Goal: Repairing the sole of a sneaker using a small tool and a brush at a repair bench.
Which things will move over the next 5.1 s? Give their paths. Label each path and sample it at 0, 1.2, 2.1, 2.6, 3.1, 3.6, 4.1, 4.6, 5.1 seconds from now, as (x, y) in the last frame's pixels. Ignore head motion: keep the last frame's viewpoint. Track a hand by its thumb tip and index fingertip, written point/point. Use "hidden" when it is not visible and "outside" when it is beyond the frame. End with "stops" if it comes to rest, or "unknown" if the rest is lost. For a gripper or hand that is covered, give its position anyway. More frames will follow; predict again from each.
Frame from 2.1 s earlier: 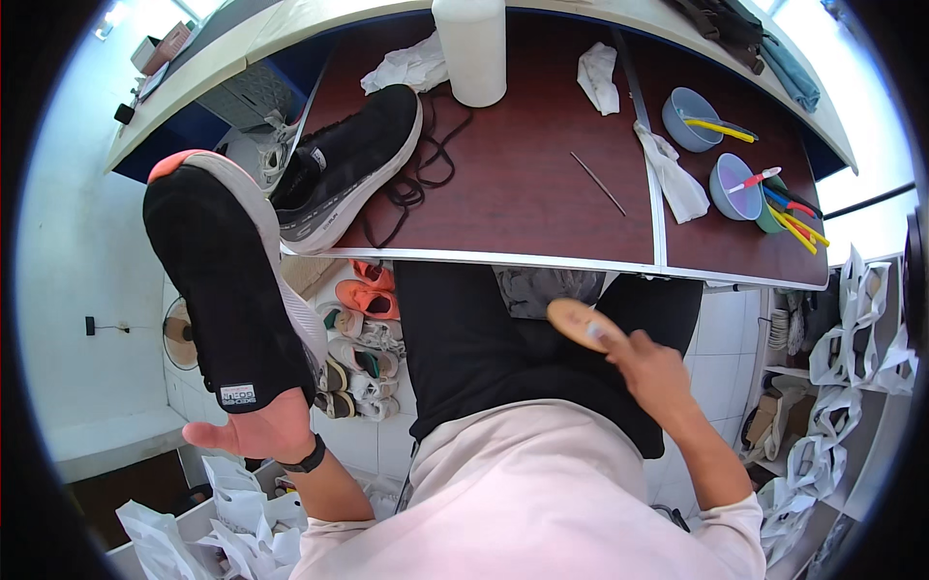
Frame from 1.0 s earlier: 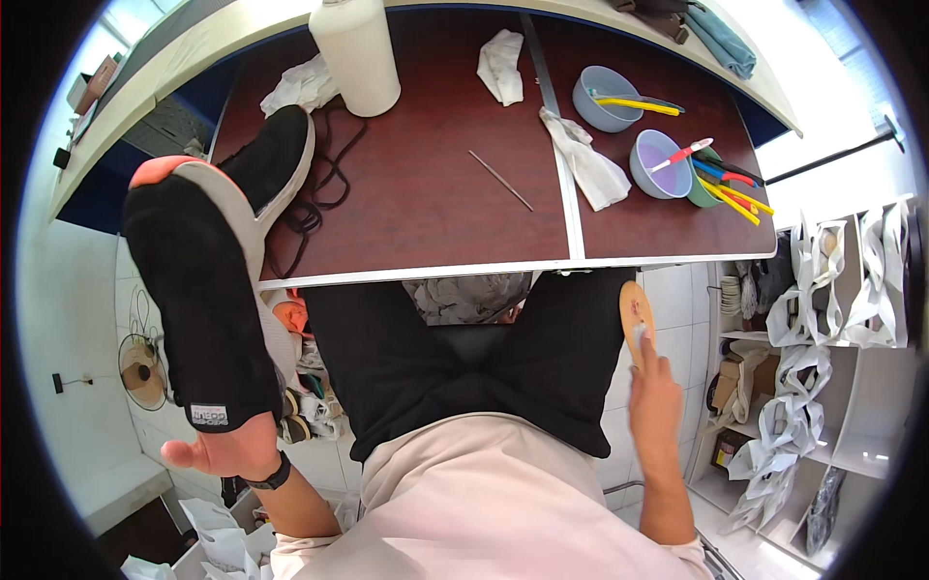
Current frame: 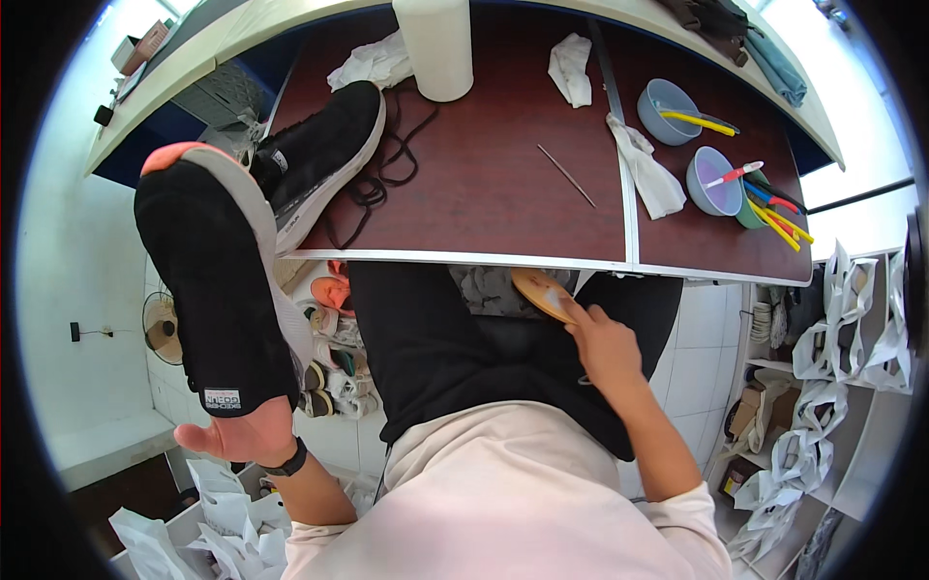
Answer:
black sneaker with white sole: (221, 283) hidden (213, 273) (233, 270) (388, 265) (414, 204) (411, 176) (383, 170) (388, 173)
wooden shoe brush: (546, 296) (494, 296) (405, 407) (504, 309) (508, 344) (608, 154) (559, 150) (590, 136) (539, 268)
right hand: (568, 331)/(565, 304) (523, 311)/(521, 298) (477, 426)/(451, 406) (525, 354)/(526, 329) (552, 383)/(546, 342) (635, 206)/(643, 162) (576, 207)/(592, 155) (620, 179)/(620, 142) (591, 289)/(569, 265)

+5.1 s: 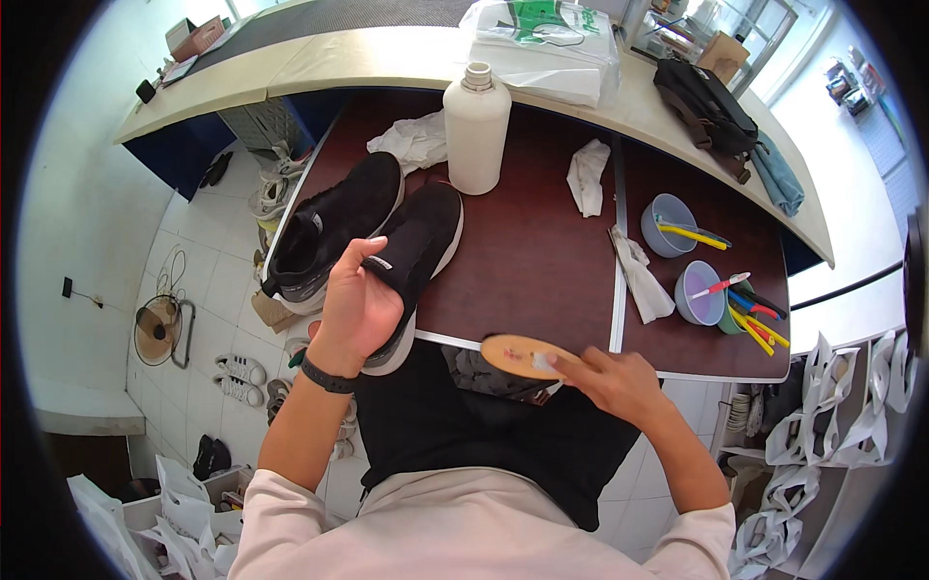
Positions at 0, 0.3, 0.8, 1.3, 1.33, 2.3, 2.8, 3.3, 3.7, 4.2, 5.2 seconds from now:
black sneaker with white sole: (414, 261) (409, 264) (398, 239) (351, 268) (352, 267) (441, 276) (495, 259) (503, 242) (492, 266) stops
wooden shoe brush: (530, 358) (611, 318) (495, 259) (568, 377) (575, 369) (584, 325) (597, 250) (583, 252) (575, 260) (581, 261) (577, 251)
left hand: (382, 238)/(410, 226) (375, 237)/(407, 225) (335, 251)/(389, 216) (275, 295)/(325, 257) (281, 293)/(331, 256) (401, 271)/(434, 251) (472, 246)/(492, 234) (482, 259)/(499, 240) (376, 292)/(357, 228) (319, 263)/(323, 247) (347, 177)/(345, 179)
right hand: (574, 382)/(557, 359) (631, 355)/(631, 322) (528, 288)/(524, 250) (616, 382)/(596, 355) (617, 380)/(601, 350) (602, 368)/(618, 331) (577, 310)/(598, 271) (575, 315)/(586, 285) (580, 313)/(587, 295) (587, 319)/(594, 290) (582, 309)/(584, 289)

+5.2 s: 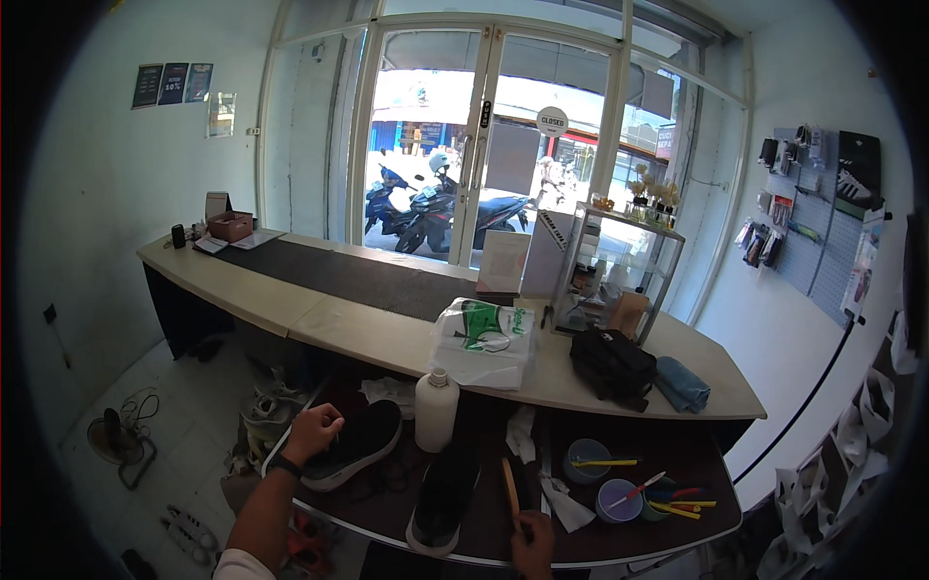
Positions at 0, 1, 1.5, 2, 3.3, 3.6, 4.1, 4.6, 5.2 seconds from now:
left hand: (341, 423)/(338, 424) (375, 417)/(367, 412) (367, 414)/(362, 412) stops
right hand: (521, 530)/(520, 516) (521, 536)/(521, 522) (510, 543)/(513, 529) (508, 522)/(513, 515) (498, 529)/(506, 507) (497, 533)/(508, 510) (494, 532)/(504, 497) (500, 531)/(502, 510) (496, 532)/(502, 508)

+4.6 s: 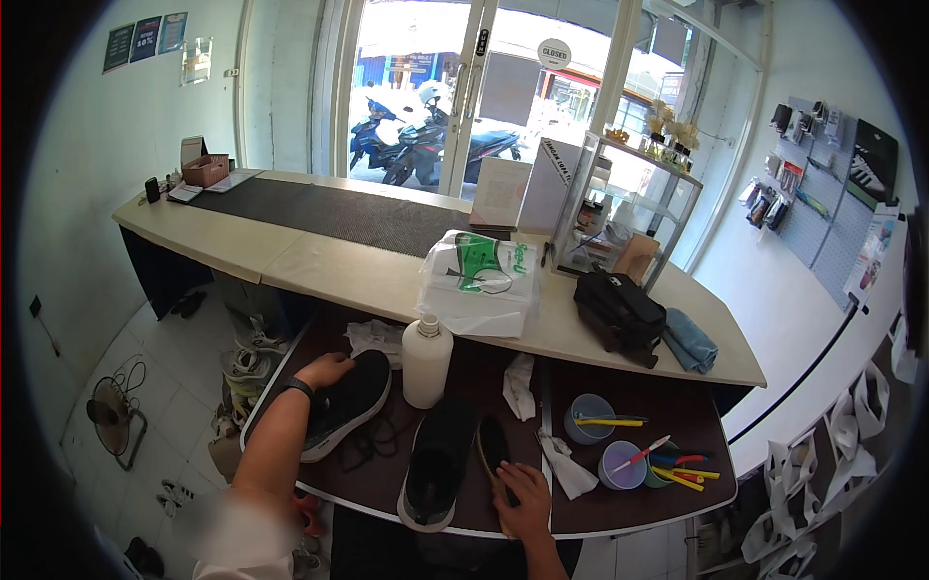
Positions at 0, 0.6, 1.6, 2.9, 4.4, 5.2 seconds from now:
right hand: (497, 493)/(500, 471) (492, 495)/(499, 469) (488, 493)/(507, 455) (489, 496)/(494, 463) (494, 490)/(511, 455) (495, 491)/(504, 460)

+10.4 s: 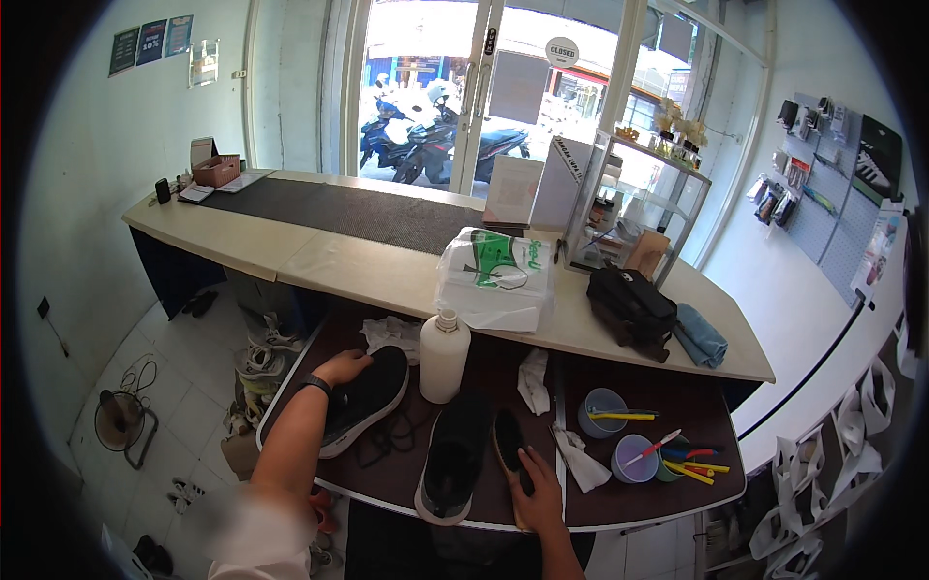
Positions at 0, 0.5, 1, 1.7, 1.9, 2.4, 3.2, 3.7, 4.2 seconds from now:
right hand: (512, 480)/(521, 452) (513, 480)/(521, 451) (514, 480)/(537, 444) (514, 480)/(530, 446) (515, 478)/(530, 446) (515, 478)/(530, 445) (514, 478)/(536, 440) (517, 478)/(541, 442) (515, 480)/(526, 448)

